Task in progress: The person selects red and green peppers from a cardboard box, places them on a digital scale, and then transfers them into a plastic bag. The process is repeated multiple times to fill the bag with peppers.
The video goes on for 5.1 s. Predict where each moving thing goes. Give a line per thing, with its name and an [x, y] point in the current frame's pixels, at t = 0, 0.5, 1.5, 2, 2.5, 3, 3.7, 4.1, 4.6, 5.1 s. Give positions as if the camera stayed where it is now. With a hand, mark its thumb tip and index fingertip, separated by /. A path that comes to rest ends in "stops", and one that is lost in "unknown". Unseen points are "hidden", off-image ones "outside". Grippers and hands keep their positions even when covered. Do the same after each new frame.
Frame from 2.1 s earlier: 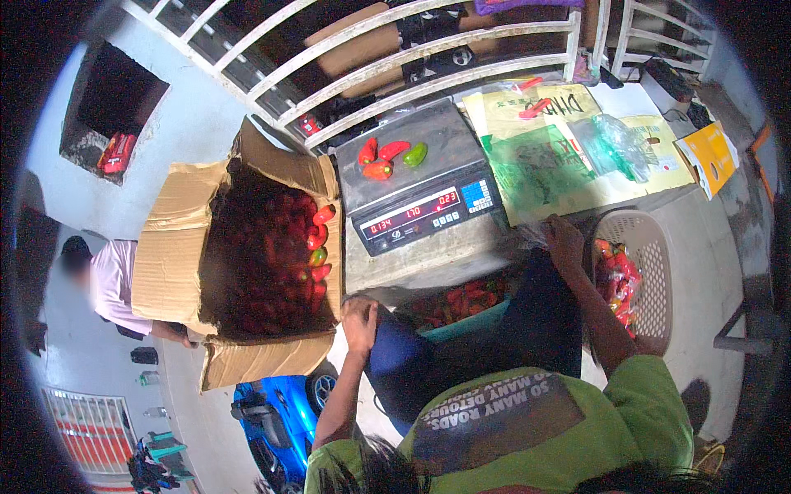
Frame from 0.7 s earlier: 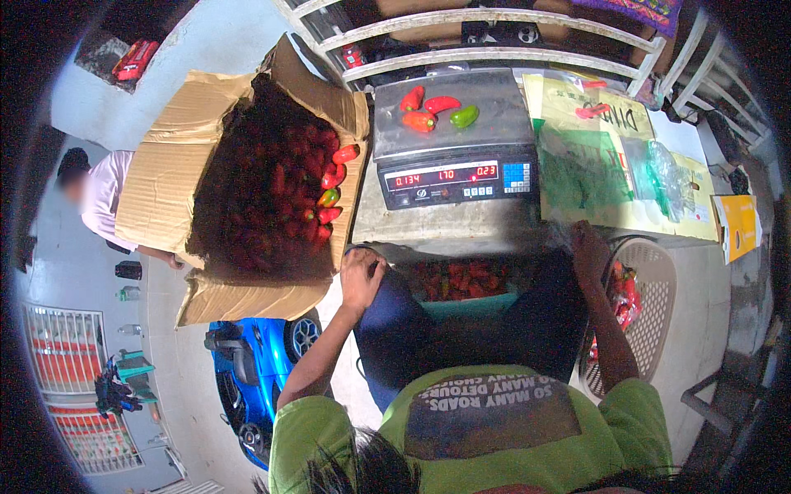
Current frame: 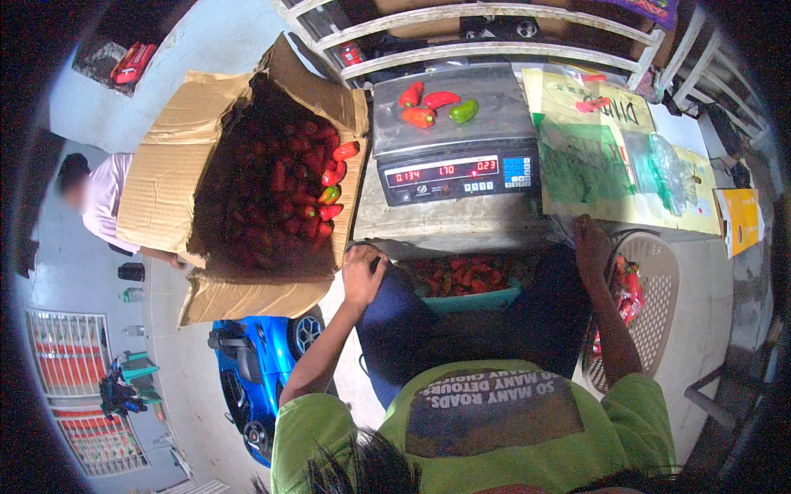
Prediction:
left hand: [384, 260]/[381, 257] [386, 261]/[383, 258] [388, 259]/[384, 256] [389, 258]/[384, 256] [388, 259]/[383, 256] [388, 259]/[384, 255] [390, 258]/[386, 255] [385, 256]/[380, 253] [425, 163]/[425, 151] [437, 99]/[432, 93]

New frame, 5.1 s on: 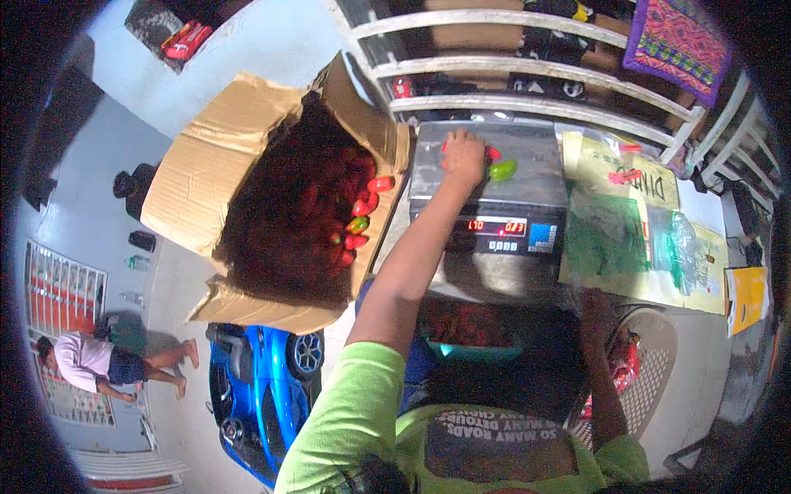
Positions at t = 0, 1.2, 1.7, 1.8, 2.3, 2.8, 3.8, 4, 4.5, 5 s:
curved red pepper: [489, 152] [368, 166] [373, 174] stops
small orange-red pepper: hidden hidden hidden hidden hidden [422, 169] [492, 156] [507, 154] stops
clear plastic bag: [572, 296] [572, 296] [572, 296] [572, 296] [572, 296] [572, 296] [572, 296] [572, 296] [572, 296] [556, 300]
left hand: [479, 150]/[475, 143] [367, 179]/[356, 170] [374, 166]/[372, 160] [332, 168]/[325, 163] [285, 219]/[280, 216] [404, 166]/[399, 158] [481, 141]/[467, 129] [464, 138]/[450, 124] [378, 269]/[378, 263] [404, 273]/[405, 267]
right hand: [587, 294]/[591, 291] [588, 299]/[593, 294] [589, 299]/[594, 291] [592, 302]/[596, 295] [588, 298]/[593, 293] [586, 299]/[589, 293] [588, 299]/[591, 294] [586, 298]/[589, 294] [585, 296]/[588, 293] [571, 304]/[574, 293]

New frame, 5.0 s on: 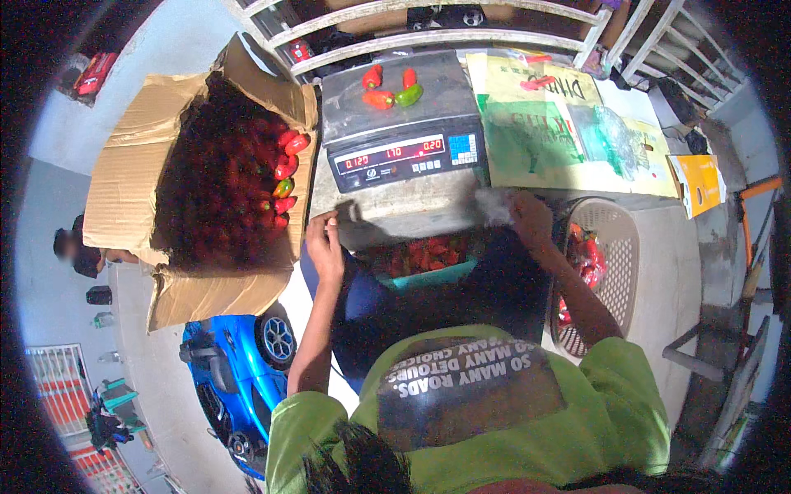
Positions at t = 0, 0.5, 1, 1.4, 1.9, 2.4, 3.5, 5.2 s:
stubby red pepper: [372, 78] [372, 78] [372, 78] [372, 78] [372, 78] [375, 73] [343, 175] [437, 179]
orange-red pepper with stem: [378, 99] [378, 99] [378, 99] [378, 99] [378, 99] hidden [371, 179] [434, 194]
clear plastic bag: [494, 205] [404, 212] [398, 194] [400, 198] [371, 210] [371, 219] [342, 197] [432, 190]
left hand: [334, 216]/[334, 212] [396, 198]/[395, 188] [371, 190]/[375, 178] [374, 232]/[383, 217] [349, 220]/[352, 204] [347, 243]/[350, 226] [321, 216]/[319, 198] [412, 194]/[407, 194]
right hand: [512, 207]/[511, 195] [424, 226]/[413, 215] [426, 222]/[425, 214] [418, 209]/[413, 192] [395, 223]/[384, 213] [370, 100]/[367, 93] [341, 169]/[323, 164] [440, 184]/[434, 173]

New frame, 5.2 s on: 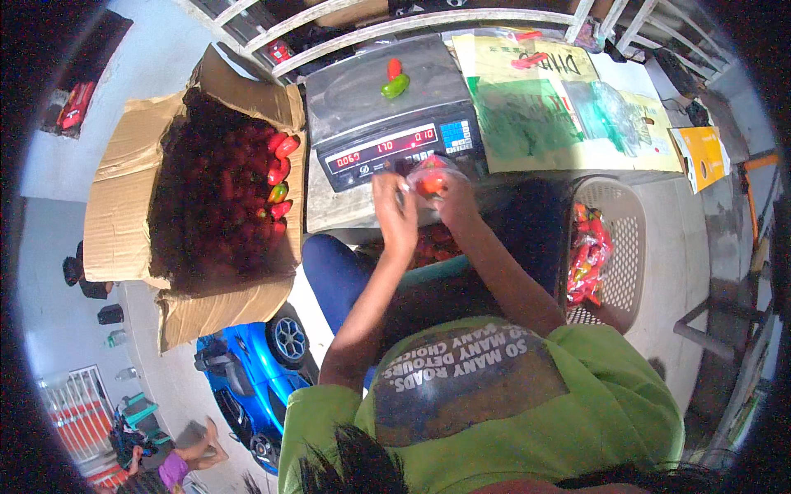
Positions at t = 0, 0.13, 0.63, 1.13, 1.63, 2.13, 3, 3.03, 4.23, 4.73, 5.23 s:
stubby red pepper: [433, 170] [426, 172] [421, 174] [418, 176] [402, 192] [400, 195] [384, 200] [384, 199] [375, 207] [356, 191] [375, 211]
orange-red pepper with stem: [431, 185] [421, 182] [409, 185] [403, 187] hidden hidden [406, 185] [406, 184] [400, 191] [373, 165] [394, 180]
green pepper: [395, 86] [395, 86] [395, 86] [387, 80] [397, 163] [390, 169] [380, 191] [380, 190] [381, 192] [344, 174] [360, 186]
small orange-red pepper: [394, 69] [394, 69] [394, 69] [394, 69] [394, 69] [394, 69] [390, 73] [391, 71] hidden [389, 151] [398, 160]
clear plastic bag: [428, 183] [419, 178] [408, 170] [405, 172] [393, 175] [391, 179] [381, 177] [381, 177] [385, 176] [356, 143] [372, 133]
left hand: [408, 189]/[403, 189] [397, 172]/[392, 174] [379, 149]/[381, 149] [367, 153]/[373, 152] [375, 153]/[380, 149] [365, 147]/[374, 145] [344, 161]/[349, 148] [345, 161]/[350, 148] [354, 159]/[353, 152] [294, 94]/[324, 79] [342, 89]/[346, 89]
right hand: [437, 174]/[430, 163] [424, 177]/[416, 165] [417, 93]/[399, 81] [399, 88]/[391, 70] [405, 174]/[401, 143] [399, 176]/[388, 157] [401, 78]/[385, 71] [405, 74]/[387, 67] [393, 174]/[393, 164] [339, 93]/[342, 78] [397, 171]/[392, 139]

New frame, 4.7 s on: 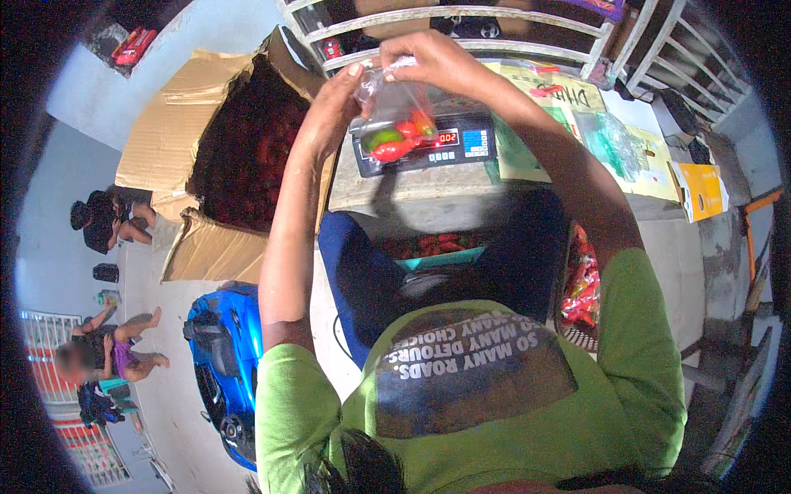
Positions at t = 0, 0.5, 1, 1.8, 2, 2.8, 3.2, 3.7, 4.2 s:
stubby red pepper: [392, 151] [405, 169] [382, 206] [446, 191] [447, 218] [429, 231] [417, 218] [417, 212] [384, 205]
orange-red pepper with stem: [409, 132] [423, 149] [396, 175] [437, 179] [454, 197] [436, 201] [424, 188] [418, 176] hidden
green pepper: [383, 138] [393, 153] [370, 189] [417, 186] [438, 210] [420, 219] [404, 208] [405, 201] [382, 193]
small orange-red pepper: [423, 123] [428, 133] [410, 163] hidden hidden hidden hidden hidden hidden
clear plastic bag: [397, 117] [409, 113] [381, 137] [442, 149] [430, 170] [420, 187] [398, 168] [415, 167] [387, 178]
left hand: [360, 68]/[380, 66] [398, 69]/[399, 72] [332, 68]/[343, 63] [445, 154]/[423, 90] [446, 201]/[442, 163] [441, 169]/[447, 195] [413, 152]/[422, 174] [409, 164]/[418, 183] [404, 166]/[400, 167]
right hand: [392, 76]/[394, 67] [423, 151]/[421, 128] [415, 173]/[395, 159] [432, 159]/[429, 141] [419, 164]/[415, 143] [383, 148]/[371, 159] [401, 126]/[389, 105] [443, 48]/[427, 59] [409, 151]/[404, 139]

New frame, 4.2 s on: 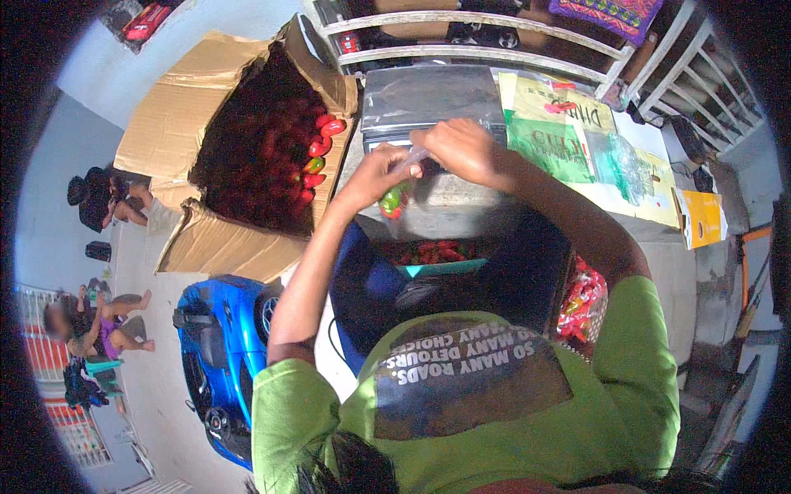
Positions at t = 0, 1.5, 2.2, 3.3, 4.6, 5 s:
stubby red pepper: [394, 210] [395, 183] [389, 178] [434, 171] [469, 169] [457, 85]
green pepper: [393, 198] [394, 163] [381, 165] [421, 165] [459, 154] [463, 158]
small orange-red pepper: hidden hidden hidden hidden [458, 136] [486, 150]
clear plastic bag: [399, 183] [398, 163] [391, 159] [427, 161] [472, 147] [454, 94]
left hand: [418, 172]/[413, 172] [408, 129]/[414, 139] [391, 146]/[391, 136] [409, 147]/[404, 147] [455, 113]/[456, 113] [434, 98]/[431, 100]
right hand: [425, 158]/[421, 144] [453, 127]/[444, 98] [430, 145]/[428, 163] [451, 148]/[454, 151] [460, 119]/[444, 122] [450, 126]/[442, 138]

